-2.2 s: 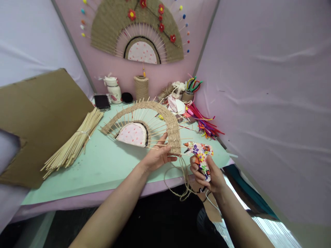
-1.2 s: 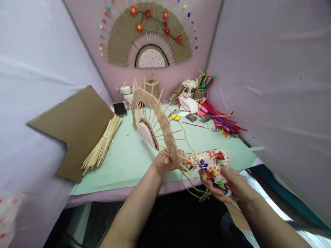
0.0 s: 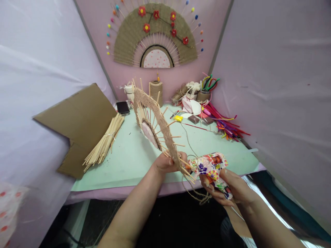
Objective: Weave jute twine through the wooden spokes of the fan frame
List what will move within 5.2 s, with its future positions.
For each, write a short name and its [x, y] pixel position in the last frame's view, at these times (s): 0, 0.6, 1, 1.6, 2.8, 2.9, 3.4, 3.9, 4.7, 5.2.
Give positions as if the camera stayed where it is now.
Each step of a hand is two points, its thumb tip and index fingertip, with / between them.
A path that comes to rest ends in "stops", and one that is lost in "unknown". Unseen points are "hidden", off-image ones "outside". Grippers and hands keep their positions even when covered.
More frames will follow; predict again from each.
woven fan frame with wooden spokes: [156, 126] [156, 126] [155, 126] [155, 127] [155, 126] [155, 126] [164, 122] [165, 123] [164, 126] [163, 126]
floral hot glue gun: [212, 169] [212, 169] [212, 168] [213, 169] [214, 170] [217, 170] [230, 147] [232, 150] stops
loose strand of jute twine: [197, 189] [197, 189] [197, 189] [197, 189] [197, 189] [197, 189] [197, 189] [197, 189] [202, 180] [198, 181]
left hand: [171, 162]/[181, 164] [171, 162]/[183, 163] [172, 162]/[183, 165] [172, 162]/[183, 164] [173, 161]/[183, 164] [174, 161]/[183, 163] [181, 154]/[189, 154] [190, 148]/[193, 145] [191, 147]/[194, 143] [190, 148]/[191, 142]
right hand: [219, 170]/[207, 183] [219, 171]/[207, 183] [219, 170]/[209, 187] [220, 171]/[209, 188] [221, 171]/[210, 189] [227, 171]/[215, 189] [230, 150]/[230, 145] [211, 163]/[208, 153] [214, 164]/[209, 161] [198, 171]/[192, 169]

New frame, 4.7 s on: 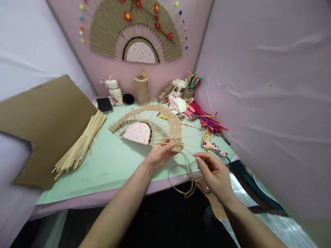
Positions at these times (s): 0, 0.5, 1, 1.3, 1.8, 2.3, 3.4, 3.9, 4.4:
right hand: [196, 159]/[192, 157] [182, 167]/[177, 166] [189, 162]/[182, 160] [197, 151]/[191, 147] [202, 191]/[186, 158] [191, 151]/[186, 146] [188, 166]/[187, 164] [187, 163]/[185, 162] [192, 160]/[190, 161]

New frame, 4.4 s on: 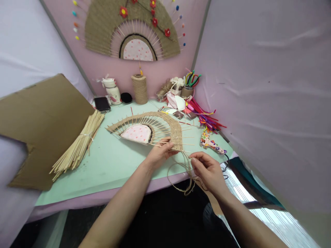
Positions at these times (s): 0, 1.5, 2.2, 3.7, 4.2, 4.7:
floral hot glue gun: [210, 143] [191, 181] [199, 173] [197, 172] stops
right hand: [191, 158]/[189, 159] [185, 192]/[185, 198] [193, 181]/[192, 177] [190, 177]/[189, 178] [189, 177]/[189, 171] [190, 176]/[188, 170]

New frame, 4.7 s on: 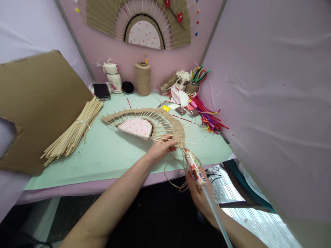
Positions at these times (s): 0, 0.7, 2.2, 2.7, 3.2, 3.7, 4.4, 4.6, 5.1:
floral hot glue gun: [195, 169] [192, 170] [198, 169] [198, 168] [197, 168] [195, 172] [197, 169] [196, 168] [237, 145]
right hand: [188, 174]/[186, 168] [187, 173]/[185, 169] [188, 174]/[184, 178] [188, 174]/[182, 171] [187, 174]/[181, 180] [186, 179]/[182, 180] [187, 175]/[181, 178] [186, 173]/[181, 177] [222, 151]/[219, 145]

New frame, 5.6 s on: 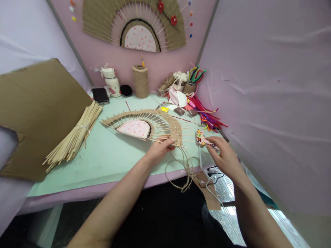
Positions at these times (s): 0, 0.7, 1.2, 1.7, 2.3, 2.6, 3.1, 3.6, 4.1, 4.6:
left hand: [176, 139]/[176, 139] [177, 140]/[177, 139] [178, 141]/[179, 140] [178, 142]/[179, 141] [178, 143]/[183, 141] [178, 146]/[184, 144] [176, 149]/[182, 147] [177, 151]/[181, 150] [176, 146]/[179, 145] [179, 145]/[178, 142]
right hand: [206, 146]/[203, 140] [179, 155]/[179, 159] [190, 147]/[193, 151] [195, 140]/[197, 143] [184, 142]/[185, 146] [186, 147]/[184, 147] [195, 158]/[196, 156] [189, 156]/[188, 157] [191, 154]/[190, 157] [183, 152]/[188, 153]

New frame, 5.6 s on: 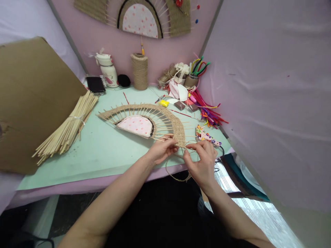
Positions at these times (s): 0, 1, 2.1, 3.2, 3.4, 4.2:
right hand: [187, 150]/[187, 147] [186, 148]/[188, 150] [183, 147]/[187, 147] [186, 147]/[191, 147] [187, 149]/[191, 147] [199, 141]/[197, 144]

